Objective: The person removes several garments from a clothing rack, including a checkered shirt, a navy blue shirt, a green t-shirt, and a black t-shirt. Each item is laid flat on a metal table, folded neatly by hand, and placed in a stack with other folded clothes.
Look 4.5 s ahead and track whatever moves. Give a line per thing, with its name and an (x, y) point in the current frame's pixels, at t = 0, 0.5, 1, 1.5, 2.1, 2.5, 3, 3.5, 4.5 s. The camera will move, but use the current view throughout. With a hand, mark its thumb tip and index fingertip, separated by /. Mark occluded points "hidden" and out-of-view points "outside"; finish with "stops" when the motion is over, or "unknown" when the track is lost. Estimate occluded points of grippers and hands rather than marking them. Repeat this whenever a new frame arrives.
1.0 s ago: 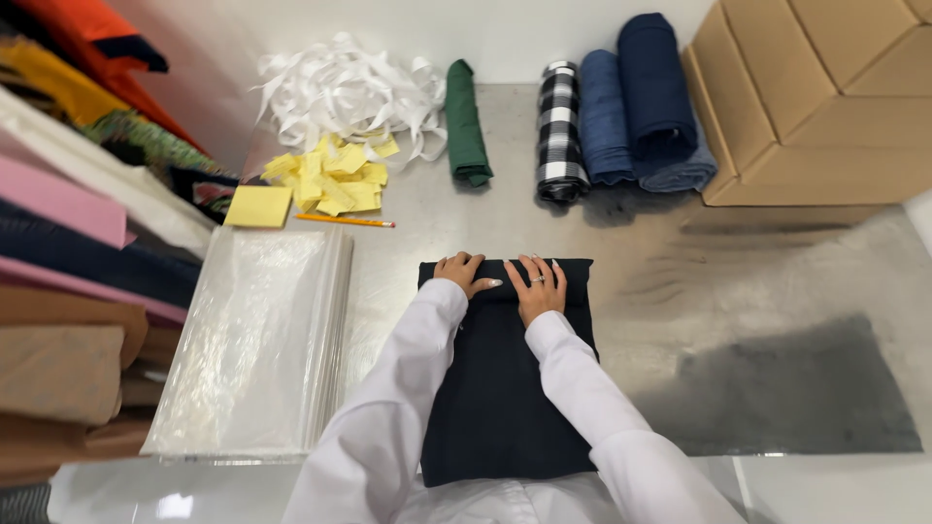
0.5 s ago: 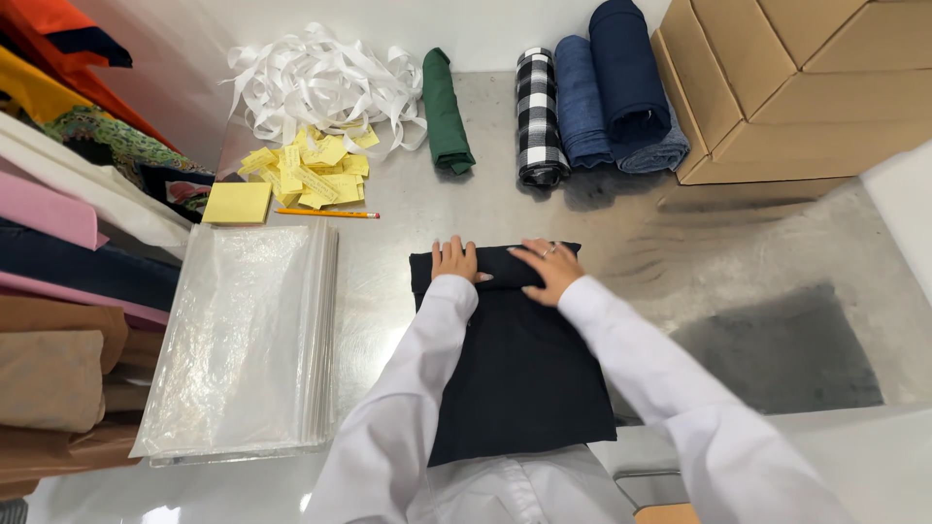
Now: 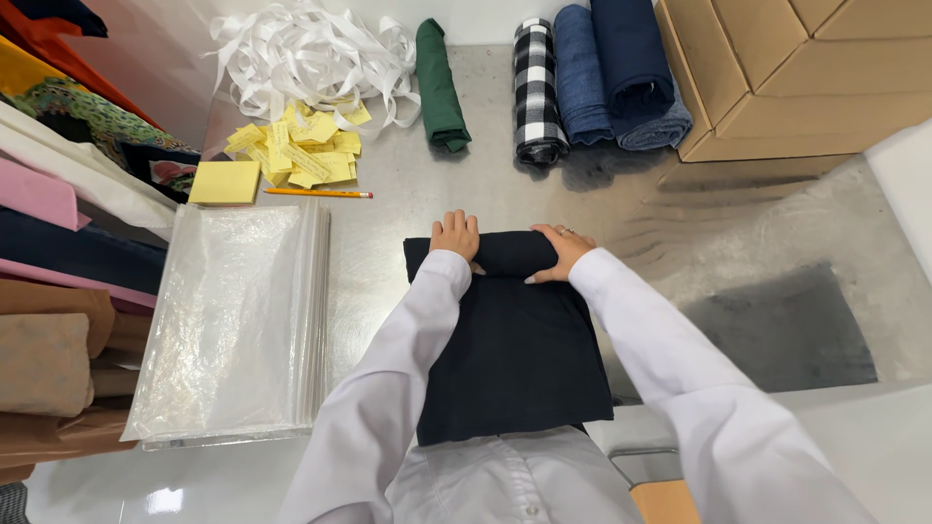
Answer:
black t-shirt: (508, 332) (507, 316) (504, 310) (493, 304) (503, 311) (502, 311) (503, 312) (504, 307) (478, 257)
left hand: (471, 274)/(469, 231) (478, 291)/(473, 253) (484, 280)/(490, 237) (472, 291)/(477, 240) (469, 306)/(480, 275) (485, 320)/(469, 280) (467, 312)/(470, 287) (473, 333)/(479, 276) (514, 260)/(472, 275)
right hand: (530, 281)/(530, 229) (523, 286)/(520, 246) (512, 276)/(516, 239) (512, 284)/(519, 250) (526, 307)/(512, 263) (529, 313)/(514, 276) (522, 316)/(513, 268) (524, 324)/(510, 280) (499, 294)/(500, 255)

